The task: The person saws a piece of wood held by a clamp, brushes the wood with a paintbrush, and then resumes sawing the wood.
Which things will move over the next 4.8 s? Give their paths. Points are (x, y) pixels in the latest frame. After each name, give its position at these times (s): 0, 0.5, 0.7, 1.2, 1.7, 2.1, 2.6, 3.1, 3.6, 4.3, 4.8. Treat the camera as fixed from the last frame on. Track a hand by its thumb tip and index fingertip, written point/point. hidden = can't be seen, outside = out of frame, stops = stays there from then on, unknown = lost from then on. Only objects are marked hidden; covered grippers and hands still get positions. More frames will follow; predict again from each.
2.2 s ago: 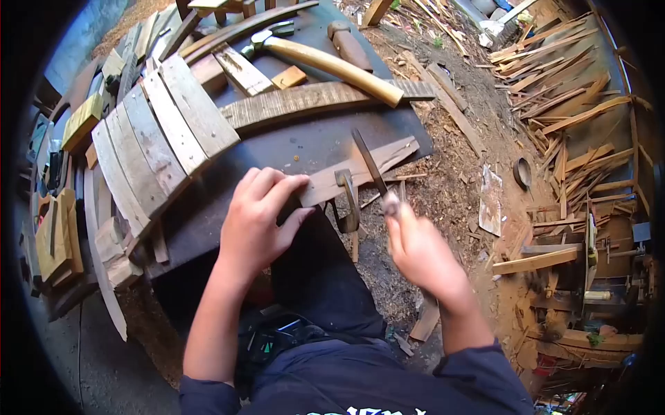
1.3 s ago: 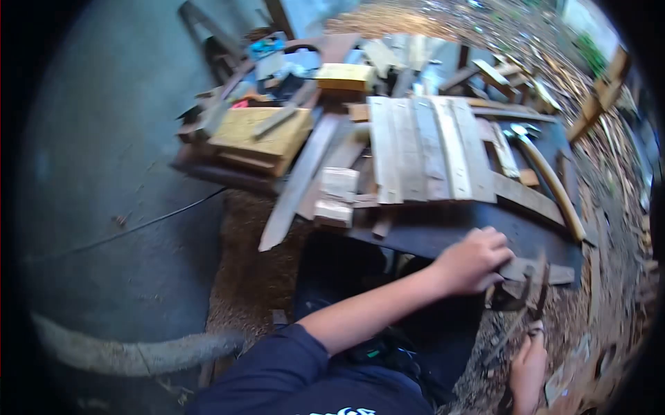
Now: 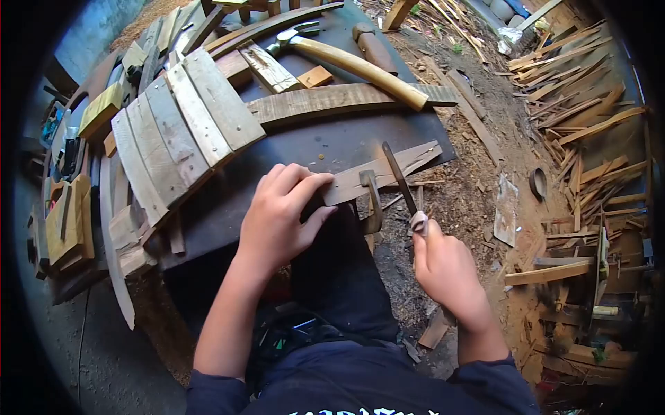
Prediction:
small hand saw with wrapped handle: (412, 209) (403, 179) (415, 209) (407, 193) (401, 178) (405, 185) (415, 208) (405, 173) (405, 175) (400, 174) (417, 192)
right hand: (416, 239)/(425, 237) (408, 206)/(418, 206) (420, 236)/(424, 233) (410, 221)/(418, 219) (403, 203)/(410, 204) (407, 213)/(414, 213) (415, 234)/(417, 235) (406, 198)/(403, 186) (404, 201)/(405, 193) (402, 200)/(407, 201) (417, 218)/(417, 200)

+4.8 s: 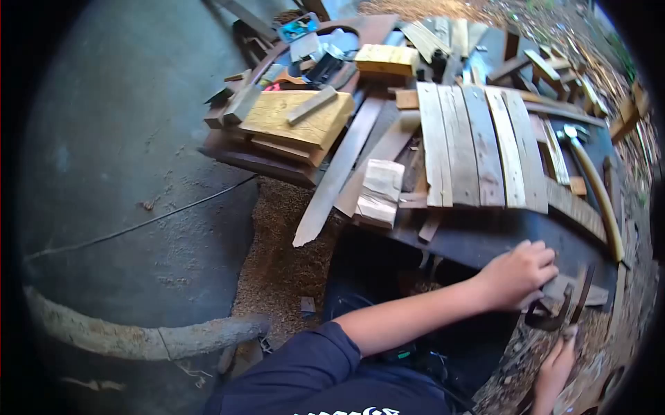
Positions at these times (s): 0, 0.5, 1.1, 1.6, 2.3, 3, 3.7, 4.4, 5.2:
small hand saw with wrapped handle: (574, 321) (572, 325) (583, 298) (581, 304) (584, 295) (574, 321) (576, 318) (584, 297) (578, 306)
right hand: (561, 339)/(569, 326) (556, 344)/(563, 331) (574, 322)/(575, 315) (571, 324)/(573, 318) (575, 316)/(575, 312) (563, 341)/(568, 331) (564, 334)/(567, 326) (571, 317)/(573, 310) (565, 323)/(566, 317)

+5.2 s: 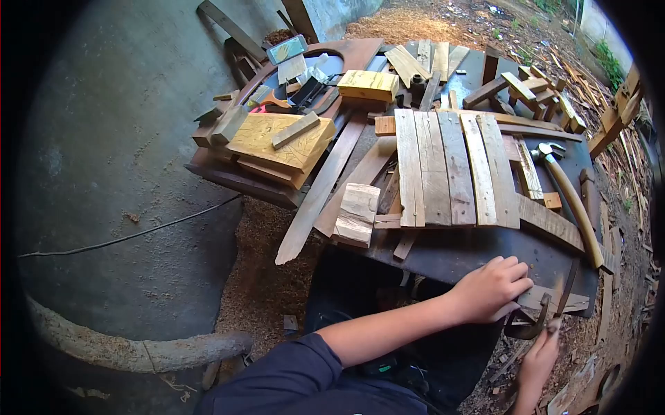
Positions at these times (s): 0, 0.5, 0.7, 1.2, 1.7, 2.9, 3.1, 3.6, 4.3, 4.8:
small hand saw with wrapped handle: (558, 313) (547, 335) (547, 335) (546, 335) (546, 335) (545, 336) (546, 335) (554, 314) (552, 317) (557, 316)
right hand: (545, 330)/(546, 325) (531, 353)/(538, 343) (532, 353)/(538, 342) (532, 352)/(539, 341) (531, 353)/(539, 343) (531, 352)/(537, 343) (530, 352)/(539, 338) (542, 331)/(544, 336) (539, 331)/(542, 338) (538, 351)/(562, 330)

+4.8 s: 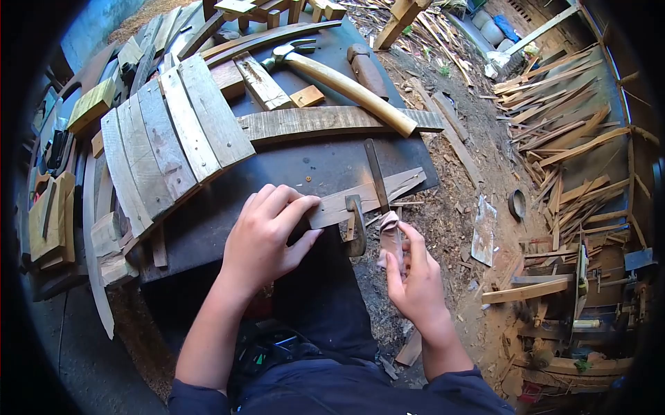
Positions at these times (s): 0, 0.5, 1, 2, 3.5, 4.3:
small hand saw with wrapped handle: (386, 210) (394, 232) (386, 203) (397, 238) stops
left hand: (310, 232)/(314, 204) (311, 231)/(313, 204) (311, 233)/(314, 205) (307, 211)/(301, 194) (295, 177)/(294, 172) (297, 174)/(290, 172)
right hand: (390, 256)/(403, 220) (402, 269)/(406, 236) (397, 247)/(398, 207) (402, 274)/(410, 237) (408, 274)/(410, 241) (409, 262)/(411, 227)

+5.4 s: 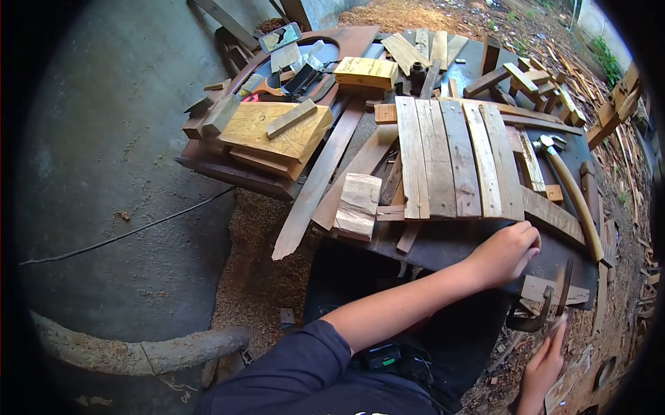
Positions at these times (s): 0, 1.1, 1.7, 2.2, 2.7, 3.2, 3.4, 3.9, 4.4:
small hand saw with wrapped handle: (559, 312) (560, 308) (559, 313) (553, 326) (555, 323) (562, 303) (556, 319) (556, 319) (559, 311)
right hand: (549, 343)/(564, 319) (547, 339)/(563, 317) (549, 341)/(565, 316) (540, 356)/(560, 332) (543, 353)/(561, 329) (549, 334)/(565, 311) (544, 346)/(562, 323) (545, 348)/(563, 325) (546, 339)/(563, 316)

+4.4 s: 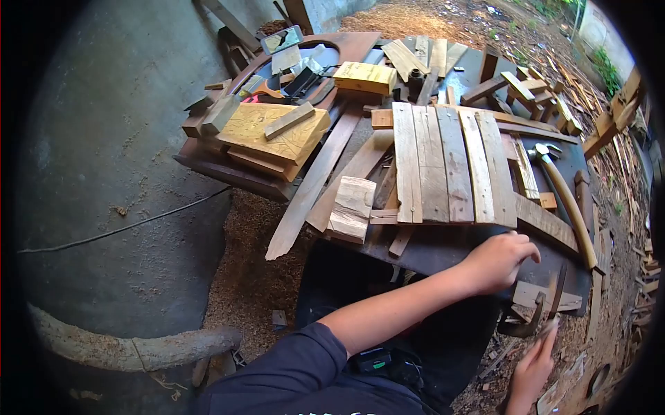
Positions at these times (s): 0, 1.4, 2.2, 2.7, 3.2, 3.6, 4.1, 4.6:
small hand saw with wrapped handle: (552, 317) (541, 326) (542, 347) (553, 314) (547, 331) (544, 341) (551, 317) (543, 339)
right hand: (538, 345)/(555, 323) (520, 355)/(545, 335) (526, 373)/(548, 350) (541, 348)/(558, 324) (532, 359)/(552, 335) (531, 364)/(552, 341) (537, 343)/(556, 320) (530, 364)/(550, 340)

